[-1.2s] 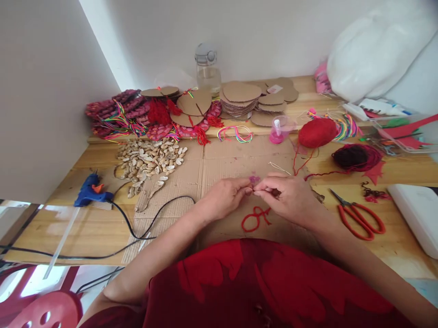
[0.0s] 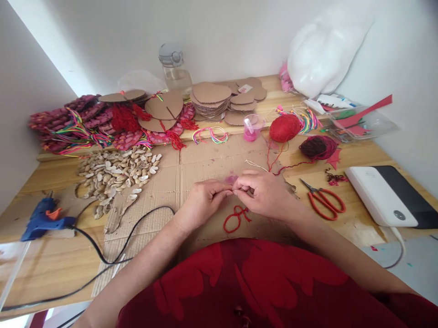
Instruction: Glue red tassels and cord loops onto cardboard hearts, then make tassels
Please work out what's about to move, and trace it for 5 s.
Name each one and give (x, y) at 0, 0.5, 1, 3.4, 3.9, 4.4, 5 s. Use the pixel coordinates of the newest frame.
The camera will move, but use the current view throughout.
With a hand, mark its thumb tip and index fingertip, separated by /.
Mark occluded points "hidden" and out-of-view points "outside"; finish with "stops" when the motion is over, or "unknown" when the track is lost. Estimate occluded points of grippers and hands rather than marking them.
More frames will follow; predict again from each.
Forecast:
small red yarn tassel: (231, 190) (227, 190) (227, 189) (215, 174) (213, 187) (219, 197) (209, 187)
dark maroon yarn strand: (283, 169) (280, 170) (281, 170) (253, 180) (249, 178) (235, 179) (243, 175)
left hand: (230, 192)/(236, 192) (227, 192)/(232, 196) (227, 190)/(228, 200) (217, 174)/(220, 179) (223, 175)/(224, 181) (230, 184)/(232, 187) (216, 173)/(218, 175)

